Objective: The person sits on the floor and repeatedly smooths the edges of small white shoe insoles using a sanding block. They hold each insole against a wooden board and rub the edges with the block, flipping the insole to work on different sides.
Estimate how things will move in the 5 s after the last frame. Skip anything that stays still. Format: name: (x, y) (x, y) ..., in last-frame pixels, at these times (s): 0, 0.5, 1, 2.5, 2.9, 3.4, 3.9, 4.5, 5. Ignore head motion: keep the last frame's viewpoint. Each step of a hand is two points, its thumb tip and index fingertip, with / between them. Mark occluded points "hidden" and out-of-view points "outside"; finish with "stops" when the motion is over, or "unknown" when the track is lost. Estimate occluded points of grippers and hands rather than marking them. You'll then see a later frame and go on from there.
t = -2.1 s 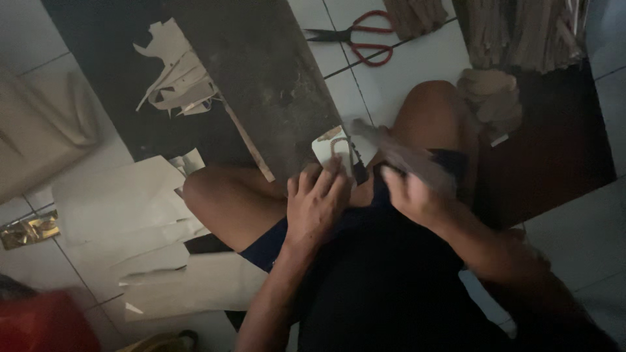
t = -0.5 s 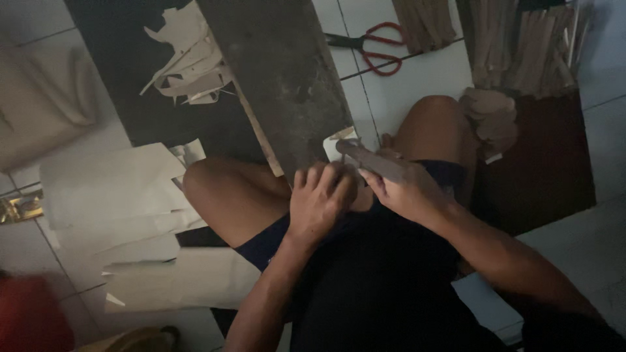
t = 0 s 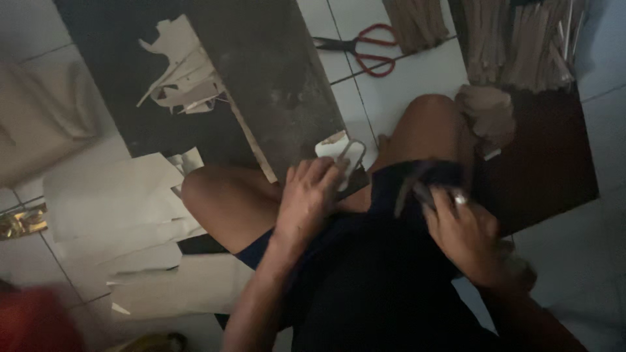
small white insole piece with brown edging: (350, 162) (353, 164) (358, 173) (362, 173) (361, 172) (361, 174) (361, 178) (360, 181) (357, 182)
metal hammer-like tool: (426, 182) (417, 205) stops
left hand: (332, 186)/(341, 166) (341, 175)/(350, 151) (341, 171)/(340, 158) (342, 165)/(338, 154) (344, 164)/(337, 159) (341, 164)/(334, 160) (342, 167)/(336, 160) (344, 174)/(336, 158) (344, 175)/(335, 161)
right hand: (427, 215)/(436, 195) (364, 161)/(363, 145) (352, 163)/(354, 163) (356, 162)/(356, 159) (349, 158)/(353, 158) (351, 158)/(352, 158) stops

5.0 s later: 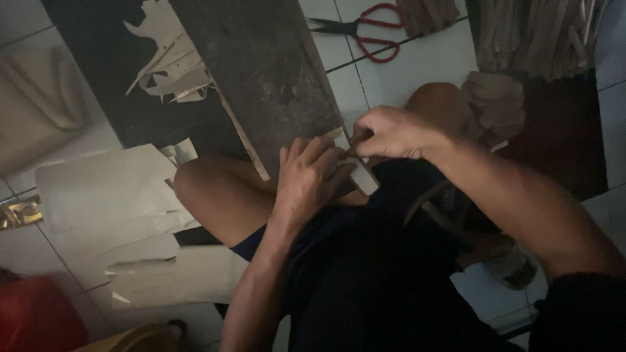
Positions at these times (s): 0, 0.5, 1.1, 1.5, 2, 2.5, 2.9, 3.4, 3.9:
small white insole piece with brown edging: (361, 176) (357, 178) (354, 180) (352, 181) (351, 181) (349, 182) (345, 181) (348, 175) (350, 172)

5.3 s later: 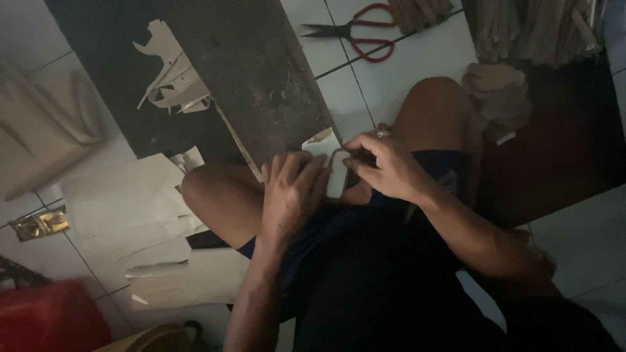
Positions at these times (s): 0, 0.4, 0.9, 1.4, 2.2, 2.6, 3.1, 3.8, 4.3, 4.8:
small white insole piece with brown edging: (337, 174) (339, 174) (340, 170) (335, 161) (334, 156) (336, 160) (338, 163) (330, 157) stops
metal hammer-like tool: (423, 198) (423, 198) (423, 198) (435, 185) (358, 165) (368, 168) (372, 181) (363, 175) (354, 159) (349, 154)
left hand: (324, 174)/(323, 160) (329, 179)/(332, 162) (329, 174)/(330, 161) (341, 203)/(342, 182) (337, 195)/(345, 179) (338, 197)/(341, 179) (328, 183)/(326, 160) (336, 176)/(307, 155) (340, 171)/(299, 151) (341, 175)/(303, 152)
right hand: (347, 164)/(347, 153) (346, 162)/(344, 148) (369, 168)/(368, 137) (423, 206)/(434, 186) (347, 180)/(352, 160) (361, 184)/(364, 162) (364, 192)/(366, 169) (358, 185)/(354, 162) (353, 176)/(350, 148) (342, 171)/(340, 146)

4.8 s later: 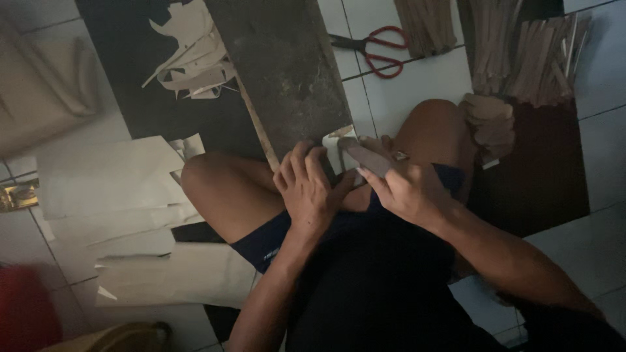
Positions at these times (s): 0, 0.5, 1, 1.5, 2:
metal hammer-like tool: (368, 156) (369, 148) (374, 149) (400, 150) (394, 149)
left hand: (353, 177)/(320, 149) (353, 177)/(346, 166) (351, 179)/(352, 165) stops
right hand: (363, 171)/(363, 147) (363, 161)/(364, 145) (374, 160)/(374, 151) (381, 160)/(384, 146) (380, 168)/(383, 150)

